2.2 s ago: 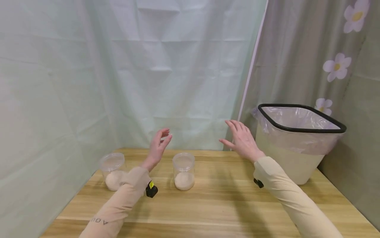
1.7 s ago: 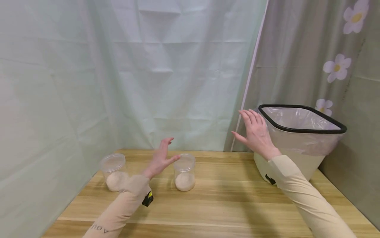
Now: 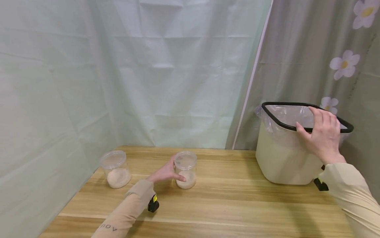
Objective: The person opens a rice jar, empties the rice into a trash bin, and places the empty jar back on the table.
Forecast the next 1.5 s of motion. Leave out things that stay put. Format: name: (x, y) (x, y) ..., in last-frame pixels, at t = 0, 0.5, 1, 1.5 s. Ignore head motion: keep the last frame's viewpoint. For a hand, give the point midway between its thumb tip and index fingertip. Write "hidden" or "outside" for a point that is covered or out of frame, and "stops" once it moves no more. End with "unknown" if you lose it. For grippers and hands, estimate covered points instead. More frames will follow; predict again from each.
clear plastic jar lid: (185, 159) (186, 158) (188, 157) (191, 152)
right hand: (299, 116) (309, 119) (312, 127) (316, 129)

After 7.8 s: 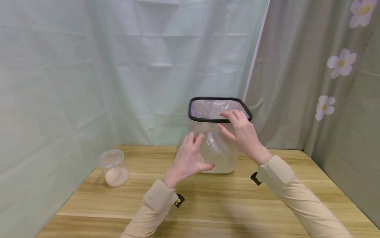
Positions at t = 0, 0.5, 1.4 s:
right hand: (214, 121) (210, 131) (207, 131)

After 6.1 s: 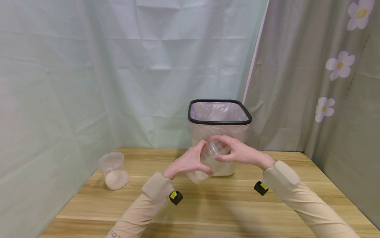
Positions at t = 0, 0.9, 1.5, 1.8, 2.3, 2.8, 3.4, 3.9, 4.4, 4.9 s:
left hand: (205, 160) (204, 164) (204, 166) (204, 167) (203, 167) (203, 168) (203, 167) (203, 166) (204, 165) (205, 160)
right hand: (205, 150) (206, 158) (206, 152) (209, 149) (207, 150) (206, 153) (204, 156) (203, 158) (206, 161) (206, 148)

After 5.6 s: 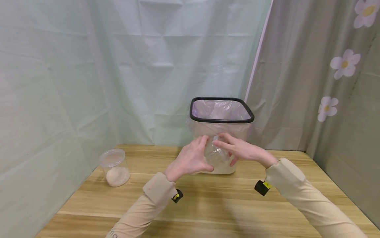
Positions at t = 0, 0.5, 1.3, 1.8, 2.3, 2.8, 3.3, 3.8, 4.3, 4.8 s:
clear plastic jar lid: (221, 147) (221, 147) (220, 149) (220, 150) (223, 149) (231, 148) (240, 152) (245, 166) (248, 175) (250, 182)
left hand: (205, 154) (205, 155) (205, 160) (205, 161) (202, 161) (198, 160) (198, 157) (198, 156) (198, 154) (199, 147)
right hand: (210, 141) (209, 143) (208, 150) (209, 154) (212, 151) (220, 150) (229, 154) (234, 166) (238, 177) (241, 183)

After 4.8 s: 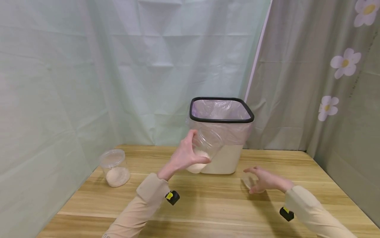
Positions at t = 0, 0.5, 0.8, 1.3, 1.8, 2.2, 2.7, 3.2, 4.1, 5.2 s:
clear plastic rice jar: (202, 150) (199, 145) (197, 142) (190, 137) (184, 133) (178, 130) (173, 128) (171, 126) (169, 125) (169, 121)
left hand: (198, 147) (196, 142) (193, 138) (186, 133) (179, 127) (174, 124) (168, 122) (165, 121) (163, 121) (163, 116)
right hand: (241, 183) (241, 185) (241, 186) (241, 187) (240, 187) (240, 188) (239, 179) (244, 160) (253, 136) (250, 111)

